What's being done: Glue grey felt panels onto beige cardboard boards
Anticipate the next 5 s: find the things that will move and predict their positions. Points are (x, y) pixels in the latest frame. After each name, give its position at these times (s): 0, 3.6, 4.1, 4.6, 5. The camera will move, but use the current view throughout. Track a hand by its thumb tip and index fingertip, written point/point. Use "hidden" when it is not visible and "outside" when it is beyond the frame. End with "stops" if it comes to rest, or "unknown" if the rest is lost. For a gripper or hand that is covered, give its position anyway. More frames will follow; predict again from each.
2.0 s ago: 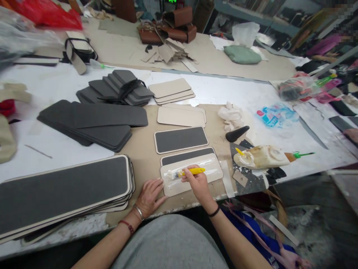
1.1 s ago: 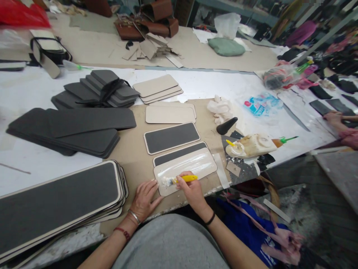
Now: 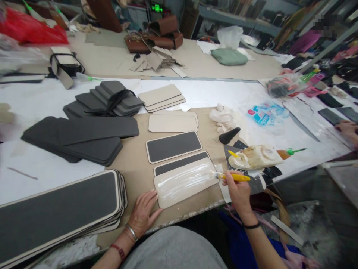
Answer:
yellow-handled glue brush: (232, 177) (194, 148) (230, 189) (220, 172) (215, 167)
grey felt panel: (98, 129) (207, 138) (182, 186) (190, 184) (190, 181)
right hand: (227, 171)/(226, 174) (186, 151)/(190, 146) (222, 186)/(220, 190) (219, 172)/(218, 175) (215, 168)/(215, 169)

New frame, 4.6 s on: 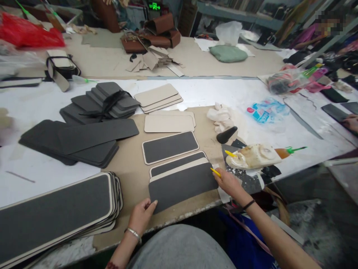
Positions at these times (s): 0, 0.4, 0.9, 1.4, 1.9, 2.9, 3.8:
yellow-handled glue brush: (217, 173) (212, 168) (211, 167) (211, 166) (209, 165) (216, 165) (215, 157)
beige cardboard board: (179, 170) (179, 170) (179, 170) (179, 170) (179, 170) (185, 182) (183, 171)
grey felt panel: (183, 186) (184, 184) (184, 183) (185, 182) (183, 183) (185, 182) (183, 172)
left hand: (160, 199)/(151, 210) (161, 195)/(153, 205) (160, 195)/(155, 206) (159, 196)/(156, 206) (159, 196)/(155, 206) (155, 193)/(153, 200) (157, 179)/(153, 186)
right hand: (215, 173)/(215, 176) (212, 169)/(212, 170) (210, 168)/(211, 169) (210, 168)/(211, 169) (210, 168)/(210, 168) (211, 169)/(214, 173) (209, 161)/(212, 164)

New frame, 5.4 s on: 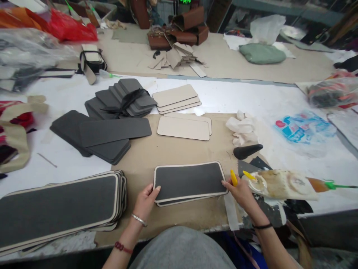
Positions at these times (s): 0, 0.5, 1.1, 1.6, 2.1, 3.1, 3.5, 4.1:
yellow-handled glue brush: (234, 179) (213, 140) (210, 126) (216, 132) (296, 169) (258, 180) (238, 166) (210, 148)
beige cardboard board: (183, 129) (183, 129) (185, 130) (184, 146) stops
left hand: (162, 187)/(162, 187) (166, 145)/(160, 140) (165, 129)/(160, 127) (164, 153)/(162, 153) (167, 155)/(164, 158) (165, 157)/(162, 153) (163, 163)/(165, 158) (163, 165)/(164, 158)
right hand: (223, 181)/(228, 185) (210, 142)/(212, 145) (206, 129)/(211, 129) (214, 130)/(215, 134) (288, 158)/(276, 167) (259, 182)/(260, 184) unknown

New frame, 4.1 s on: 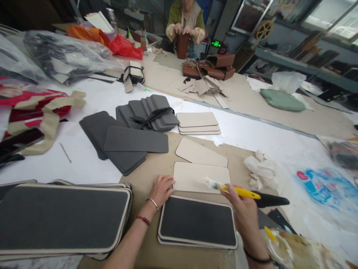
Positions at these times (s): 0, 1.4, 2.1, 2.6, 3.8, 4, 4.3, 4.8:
yellow-handled glue brush: (235, 191) (208, 168) (207, 183) (248, 190) (190, 172) (226, 178) (238, 183) (227, 162)
right hand: (221, 181)/(221, 181) (208, 165)/(206, 166) (206, 181)/(205, 182) (244, 185)/(243, 188) (190, 168)/(190, 171) (221, 174)/(221, 176) (234, 179)/(234, 181) (221, 157)/(219, 161)

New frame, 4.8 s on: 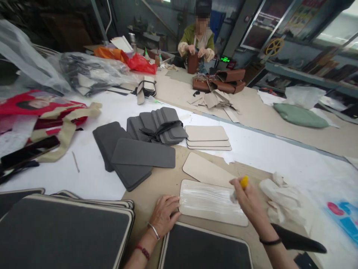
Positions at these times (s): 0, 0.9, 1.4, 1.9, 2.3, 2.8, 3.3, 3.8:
yellow-handled glue brush: (241, 187) hidden hidden (238, 218) (259, 241) (245, 202) (242, 202) (242, 200)
beige cardboard board: (213, 203) (234, 202) stops
grey felt panel: (143, 154) hidden hidden (201, 206) (219, 223) (217, 202) stops

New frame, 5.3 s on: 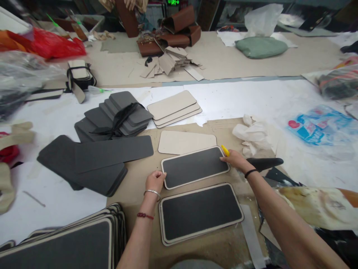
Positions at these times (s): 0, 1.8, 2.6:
yellow-handled glue brush: (226, 152) (247, 200) (243, 197)
beige cardboard board: (195, 167) outside outside
grey felt panel: (195, 167) (207, 219) (200, 214)
left hand: (166, 172)/(164, 178) (168, 226)/(160, 231) (166, 223)/(160, 229)
right hand: (221, 158)/(225, 158) (238, 203)/(237, 204) (235, 203)/(239, 205)

